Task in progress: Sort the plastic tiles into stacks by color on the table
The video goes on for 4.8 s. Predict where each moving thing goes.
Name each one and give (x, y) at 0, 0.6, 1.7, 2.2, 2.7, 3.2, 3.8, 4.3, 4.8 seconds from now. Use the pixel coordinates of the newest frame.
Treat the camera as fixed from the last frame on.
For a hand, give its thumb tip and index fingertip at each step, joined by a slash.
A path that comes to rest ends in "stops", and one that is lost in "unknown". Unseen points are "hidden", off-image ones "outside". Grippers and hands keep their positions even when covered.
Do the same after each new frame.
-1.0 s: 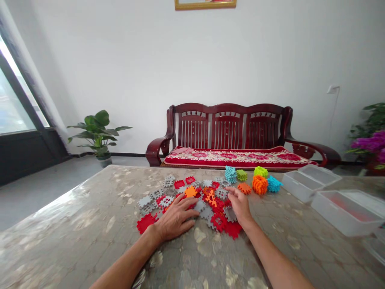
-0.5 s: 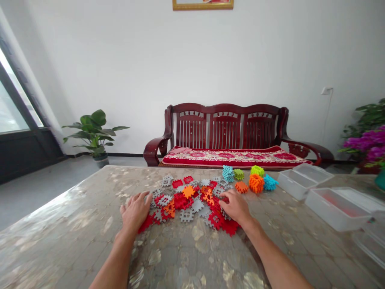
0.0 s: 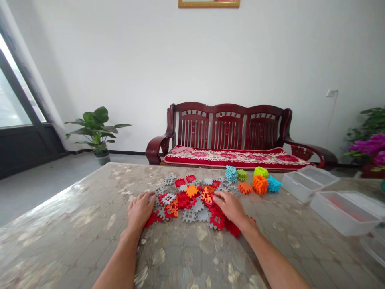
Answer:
orange square tile with cutouts: hidden (221, 209) (221, 209) (222, 208) (230, 198) (228, 200) (228, 201) (231, 190) (261, 175)
right hand: (217, 198)/(215, 195) (226, 203)/(223, 204) (227, 204)/(221, 201) (227, 215)/(219, 201) (239, 198)/(228, 195) (234, 206)/(226, 195) (233, 206)/(225, 195) (234, 195)/(232, 187) (261, 176)/(267, 172)

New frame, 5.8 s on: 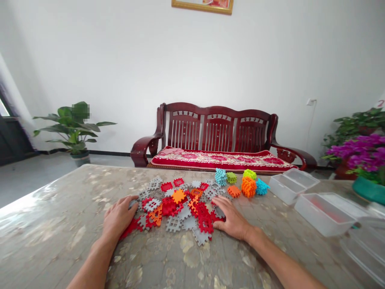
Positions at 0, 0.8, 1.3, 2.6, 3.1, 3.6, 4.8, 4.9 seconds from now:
solid orange square tile: (179, 196) (179, 196) (185, 193) (248, 182) stops
right hand: (212, 227)/(211, 201) (184, 201)/(175, 189) (191, 198)/(186, 187) (247, 186)/(246, 179) (251, 183)/(252, 173) (251, 184)/(252, 175) (214, 193)/(207, 188) (208, 195)/(199, 190)

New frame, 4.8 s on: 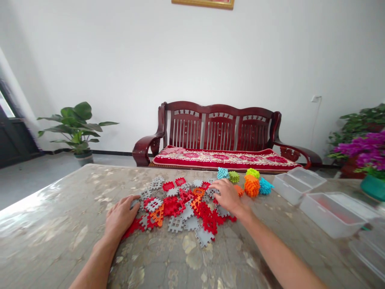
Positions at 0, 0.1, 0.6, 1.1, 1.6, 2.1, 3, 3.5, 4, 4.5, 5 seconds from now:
dark orange tile with round hole: (199, 193) (199, 193) (209, 186) (219, 195) (215, 197) (214, 197) (235, 189) stops
orange triangular tile: (158, 215) (158, 215) (158, 215) (158, 215) (158, 215) (158, 215) (158, 215) (158, 215) (158, 218) (164, 211) (171, 200)
right hand: (217, 192)/(209, 188) (210, 195)/(201, 190) (214, 185)/(210, 182) (217, 198)/(219, 188) (224, 194)/(223, 185) (216, 201)/(217, 189) (236, 191)/(239, 188) (206, 203)/(202, 198) (160, 226)/(163, 215) (170, 215)/(171, 214) (180, 203)/(175, 201)

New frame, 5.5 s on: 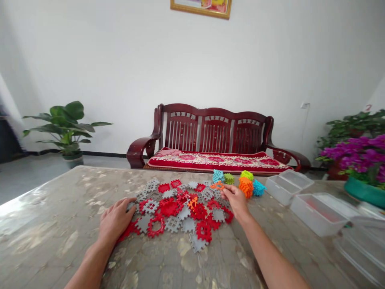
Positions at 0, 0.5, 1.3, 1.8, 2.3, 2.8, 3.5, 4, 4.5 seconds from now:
orange triangular tile: (218, 186) (234, 190) (231, 191) (231, 191) (231, 191) hidden hidden hidden hidden
orange triangular tile: (192, 202) (192, 202) (192, 202) (193, 204) (193, 207) (215, 189) (233, 190) stops
left hand: (134, 204)/(136, 200) (134, 204)/(135, 200) (134, 204)/(135, 200) (137, 205)/(139, 200) (137, 204)/(140, 200) (137, 204)/(139, 200) (138, 205)/(139, 200) (145, 201)/(149, 197) (152, 190)/(158, 185)
right hand: (222, 189)/(222, 187) (240, 188)/(242, 187) (221, 196)/(218, 193) (197, 203)/(191, 200) (202, 206)/(194, 202) (220, 193)/(218, 190) (222, 200)/(220, 197) (208, 200)/(204, 196) (200, 196)/(199, 189)

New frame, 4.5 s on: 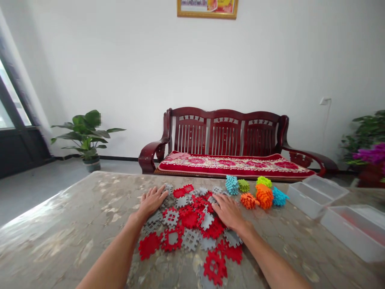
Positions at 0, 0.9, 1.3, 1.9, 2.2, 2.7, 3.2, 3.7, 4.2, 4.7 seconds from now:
pile of red and grey tiles: (191, 223) (193, 228) (191, 232) (193, 228) (194, 226) (194, 223) (194, 218) stops
left hand: (164, 196)/(169, 191) (189, 187)/(193, 188) (158, 210)/(163, 204) (170, 245)/(167, 215) (190, 284)/(187, 228) (211, 284)/(209, 234) (197, 236)/(195, 210) (159, 213)/(160, 207) (158, 212)/(162, 208) (158, 213)/(162, 211)
right hand: (213, 204)/(212, 196) (206, 192)/(202, 190) (225, 214)/(226, 204) (220, 242)/(221, 212) (213, 250)/(214, 220) (228, 225)/(226, 214) (230, 223)/(228, 212) (233, 219)/(228, 211) (232, 219)/(227, 214) (233, 220)/(226, 216)

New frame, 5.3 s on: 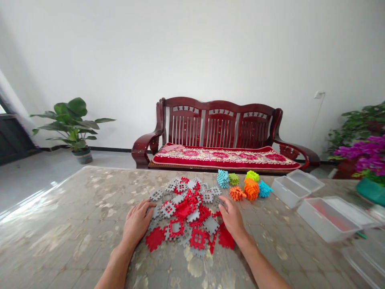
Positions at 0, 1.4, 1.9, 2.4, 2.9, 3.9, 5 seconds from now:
grey square window tile: (215, 191) (215, 191) (215, 191) (215, 191) (215, 191) (215, 191) (223, 195)
left hand: (152, 208)/(155, 206) (151, 208)/(155, 206) (151, 208)/(155, 206) (151, 208)/(155, 206) (151, 204)/(147, 194) (154, 200)/(154, 194) (154, 201)/(154, 194)
right hand: (221, 205)/(218, 197) (225, 208)/(222, 197) (210, 203)/(209, 193) (236, 216)/(224, 206) (231, 210)/(221, 200) (214, 194)/(211, 184) (226, 200)/(218, 187)

